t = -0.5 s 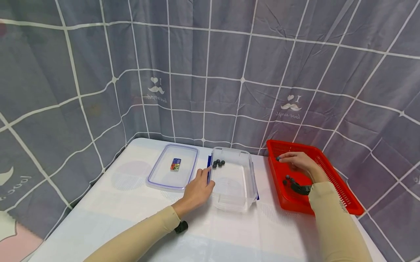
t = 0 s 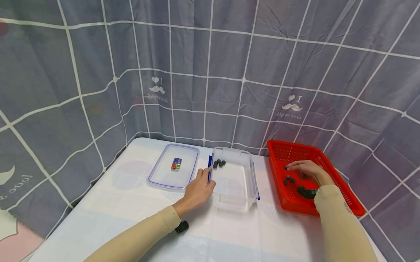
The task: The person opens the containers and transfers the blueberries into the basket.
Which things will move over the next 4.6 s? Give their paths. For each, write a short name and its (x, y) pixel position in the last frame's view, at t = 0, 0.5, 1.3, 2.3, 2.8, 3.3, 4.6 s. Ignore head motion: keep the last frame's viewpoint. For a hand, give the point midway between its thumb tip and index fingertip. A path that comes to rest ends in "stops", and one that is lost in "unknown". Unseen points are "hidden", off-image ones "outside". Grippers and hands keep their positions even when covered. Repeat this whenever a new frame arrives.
right hand: (285, 169) (288, 173) (275, 158) (244, 150) (229, 151) (223, 155) (223, 161)

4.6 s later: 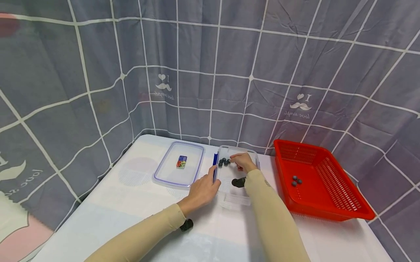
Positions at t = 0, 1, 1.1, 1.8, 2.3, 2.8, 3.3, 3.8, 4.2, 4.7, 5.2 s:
blueberry: (228, 162) (228, 162) (228, 162) (228, 161) (227, 156) (231, 150) (242, 148) (257, 149) (273, 152) (285, 159) (290, 166)
right hand: (228, 160) (228, 162) (228, 162) (227, 161) (226, 156) (230, 150) (242, 149) (257, 150) (272, 154) (285, 159) (289, 166)

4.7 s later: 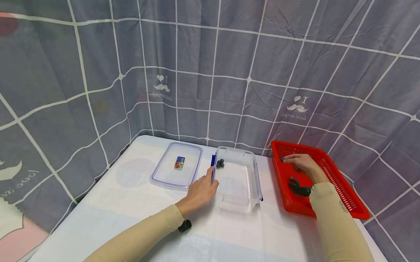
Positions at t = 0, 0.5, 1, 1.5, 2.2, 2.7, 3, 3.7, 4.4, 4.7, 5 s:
blueberry: (282, 159) (287, 166) hidden hidden hidden hidden hidden hidden hidden hidden hidden
right hand: (282, 160) (287, 167) (286, 168) (275, 156) (247, 150) (231, 150) (226, 153) (223, 158) (221, 164) stops

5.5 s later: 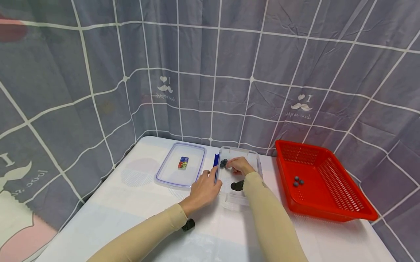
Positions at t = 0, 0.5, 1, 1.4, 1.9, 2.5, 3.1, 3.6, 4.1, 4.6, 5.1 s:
blueberry: (226, 165) (226, 165) (227, 163) (228, 158) (235, 153) (249, 151) (268, 154) (282, 160) (291, 167) (294, 171) hidden
right hand: (225, 166) (225, 166) (226, 164) (227, 159) (234, 154) (249, 152) (267, 155) (281, 160) (290, 167) (293, 173) (287, 164)

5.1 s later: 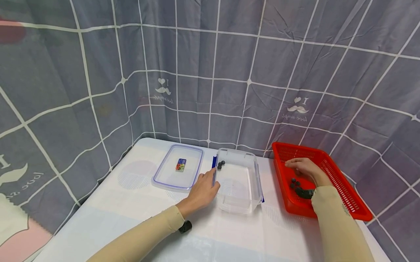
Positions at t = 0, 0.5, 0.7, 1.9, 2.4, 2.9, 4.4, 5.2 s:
right hand: (284, 165) (269, 154) (263, 152) (228, 155) (224, 161) (220, 166) (219, 169) (224, 163)

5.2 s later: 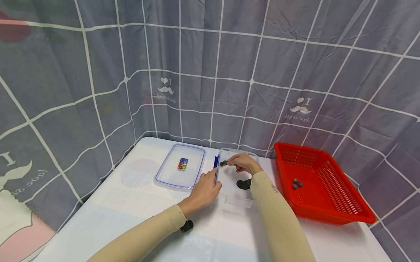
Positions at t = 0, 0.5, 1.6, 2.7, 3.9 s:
blueberry: (226, 162) (233, 157) (259, 151) (288, 159) hidden
right hand: (226, 163) (233, 157) (259, 151) (287, 159) (277, 158)

